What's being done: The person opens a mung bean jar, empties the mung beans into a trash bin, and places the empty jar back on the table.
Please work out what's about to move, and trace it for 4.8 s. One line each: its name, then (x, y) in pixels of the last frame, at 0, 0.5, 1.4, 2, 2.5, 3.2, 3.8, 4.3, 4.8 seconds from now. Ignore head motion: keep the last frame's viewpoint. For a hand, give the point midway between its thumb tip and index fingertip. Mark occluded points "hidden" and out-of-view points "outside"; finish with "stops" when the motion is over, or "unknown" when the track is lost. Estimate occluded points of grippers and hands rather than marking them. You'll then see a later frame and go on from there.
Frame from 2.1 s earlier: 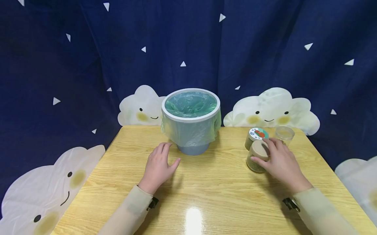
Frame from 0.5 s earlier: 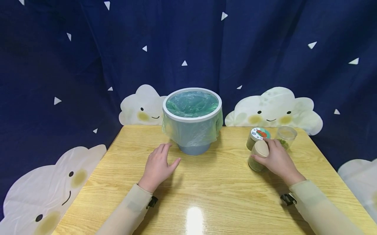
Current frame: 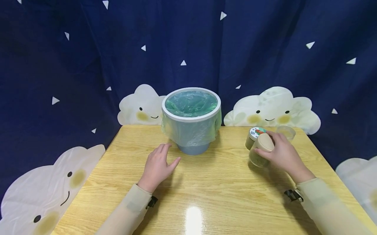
clear plastic jar of mung beans: (259, 153) (259, 149) (244, 144) (231, 144) (226, 146) (219, 151) (219, 152) (218, 154) (217, 155)
beige screw-on jar lid: (266, 142) (266, 138) (250, 133) (238, 133) (231, 135) (225, 142) (224, 143) (223, 145) (224, 146)
left hand: (177, 152) (178, 152) (186, 153) (201, 150) (212, 151) (222, 154) (222, 155) stops
right hand: (262, 141) (261, 137) (244, 132) (231, 132) (225, 134) (219, 140) (218, 141) (217, 143) (218, 145)

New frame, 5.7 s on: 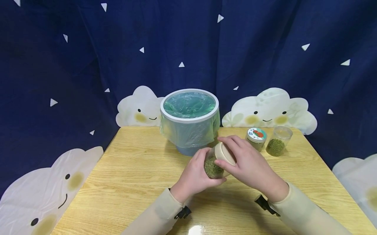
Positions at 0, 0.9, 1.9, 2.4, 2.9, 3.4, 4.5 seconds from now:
clear plastic jar of mung beans: (217, 163) (215, 167) (214, 172) (212, 165) (213, 165) stops
beige screw-on jar lid: (225, 155) (223, 159) (223, 166) (222, 159) (223, 159) (223, 163) (223, 164)
left hand: (221, 165) (219, 170) (218, 175) (214, 168) (213, 168) (214, 171) (215, 172)
right hand: (218, 149) (217, 156) (216, 163) (222, 153) (221, 156) (221, 161) (224, 159)

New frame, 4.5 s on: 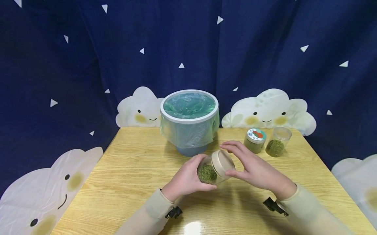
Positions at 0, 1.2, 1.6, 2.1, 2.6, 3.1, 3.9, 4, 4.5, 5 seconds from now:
right hand: (224, 159) (226, 168) (226, 170) (224, 162) (223, 164) (227, 168) (225, 163) (225, 163) (224, 167) (225, 169)

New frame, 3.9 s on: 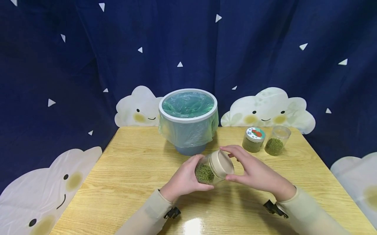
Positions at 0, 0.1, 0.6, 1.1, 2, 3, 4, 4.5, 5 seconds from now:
clear plastic jar of mung beans: (211, 169) (211, 169) (210, 171) (211, 171) (208, 165) (206, 163) (206, 164) (205, 162) (199, 158)
beige screw-on jar lid: (222, 164) (222, 164) (222, 167) (222, 167) (237, 163) (248, 176) stops
left hand: (212, 173) (212, 173) (211, 174) (212, 174) (209, 169) (207, 168) (207, 168) (206, 167) (200, 163)
right hand: (224, 162) (223, 163) (223, 166) (224, 169) (236, 163) (246, 176) (246, 177) (245, 172) (247, 161)

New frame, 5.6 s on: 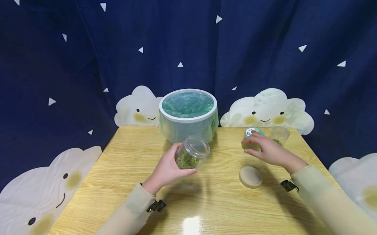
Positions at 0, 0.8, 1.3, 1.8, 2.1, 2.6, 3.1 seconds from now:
right hand: (245, 148) (234, 122) (226, 114) (218, 111) (217, 109) (217, 106) (215, 107)

